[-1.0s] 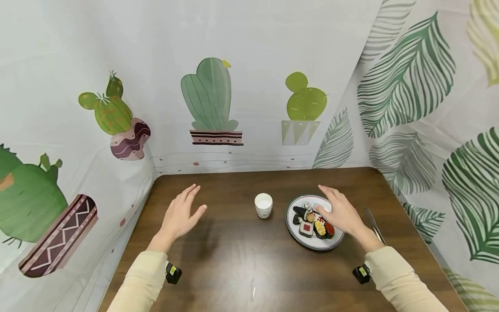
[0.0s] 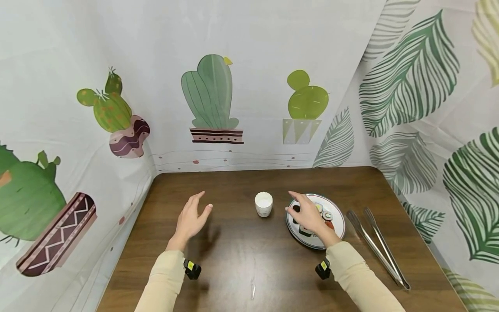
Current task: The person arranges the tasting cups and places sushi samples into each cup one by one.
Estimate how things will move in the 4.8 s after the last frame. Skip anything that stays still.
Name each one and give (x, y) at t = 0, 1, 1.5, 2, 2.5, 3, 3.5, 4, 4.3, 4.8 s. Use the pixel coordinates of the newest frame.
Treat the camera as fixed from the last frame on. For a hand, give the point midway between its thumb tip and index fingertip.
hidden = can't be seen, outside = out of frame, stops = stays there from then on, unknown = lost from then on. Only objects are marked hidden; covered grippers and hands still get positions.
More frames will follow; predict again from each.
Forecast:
stack of white paper cups: (264, 205) (264, 205) (264, 203) (264, 203) (261, 205) (258, 207) (253, 210) (253, 211) stops
left hand: (209, 198) (222, 206) (227, 208) (233, 208) (238, 207) (243, 204) (246, 204) (246, 205) (246, 204) (244, 199)
right hand: (290, 200) (272, 205) (268, 204) (266, 205) (264, 207) (260, 210) (255, 212) stops

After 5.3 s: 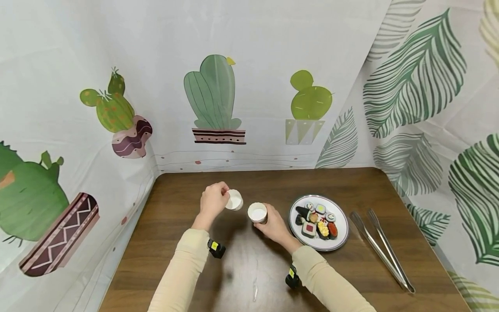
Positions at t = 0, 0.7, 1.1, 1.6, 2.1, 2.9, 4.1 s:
stack of white paper cups: (257, 213) (262, 213) (264, 215) (265, 216) (265, 220) stops
white paper cup: (233, 200) (212, 203) (203, 206) (198, 209) (197, 209) (196, 213) (196, 214)
left hand: (229, 193) (205, 197) (195, 202) (190, 208) (189, 209) (188, 214) (192, 203)

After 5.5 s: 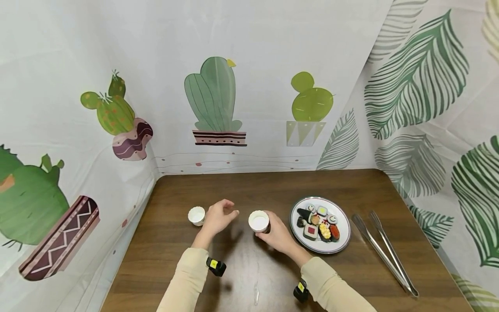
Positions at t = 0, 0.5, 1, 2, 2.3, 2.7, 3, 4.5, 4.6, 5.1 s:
white paper cup: hidden hidden hidden hidden hidden (257, 222) (257, 221) (234, 212) (234, 212) (231, 213)
left hand: (238, 209) (250, 209) (255, 213) (252, 215) (252, 216) (254, 214) (253, 213) (230, 204) (229, 204) (226, 207)

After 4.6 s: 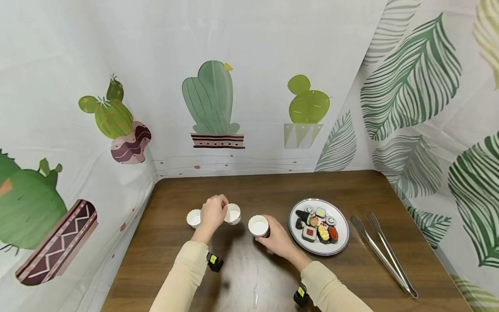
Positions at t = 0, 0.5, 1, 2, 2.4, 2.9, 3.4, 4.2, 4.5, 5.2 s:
left hand: (227, 206) (224, 209) (223, 212) (220, 213) (220, 213) (220, 212) (221, 208) (234, 204) (243, 205) (256, 216)

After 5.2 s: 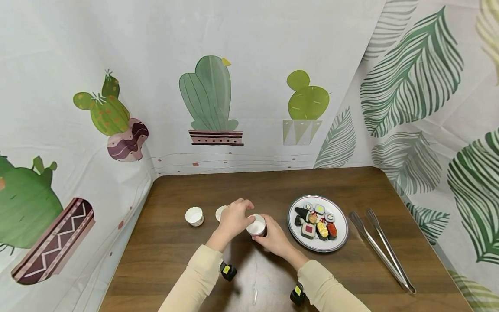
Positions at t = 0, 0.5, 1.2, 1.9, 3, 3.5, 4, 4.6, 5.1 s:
stack of white paper cups: (257, 225) (256, 226) (256, 226) (256, 226) (258, 228) (260, 228) (263, 229) stops
white paper cup: hidden hidden hidden (256, 224) (254, 220) (251, 214) stops
left hand: (255, 214) (254, 217) (252, 218) (251, 217) (251, 210) (247, 205) stops
right hand: (257, 228) (256, 228) (257, 228) (256, 228) (259, 229) (261, 230) (264, 231) stops

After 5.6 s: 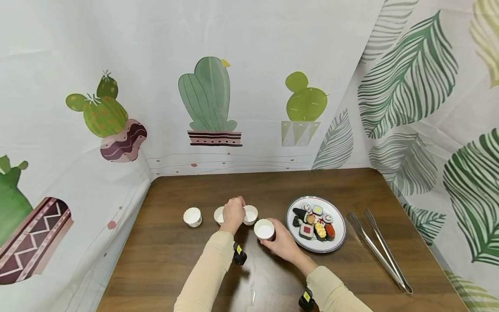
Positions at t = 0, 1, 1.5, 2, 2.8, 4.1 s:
left hand: (244, 208) (243, 210) (244, 207) (250, 206) (263, 215) (259, 217)

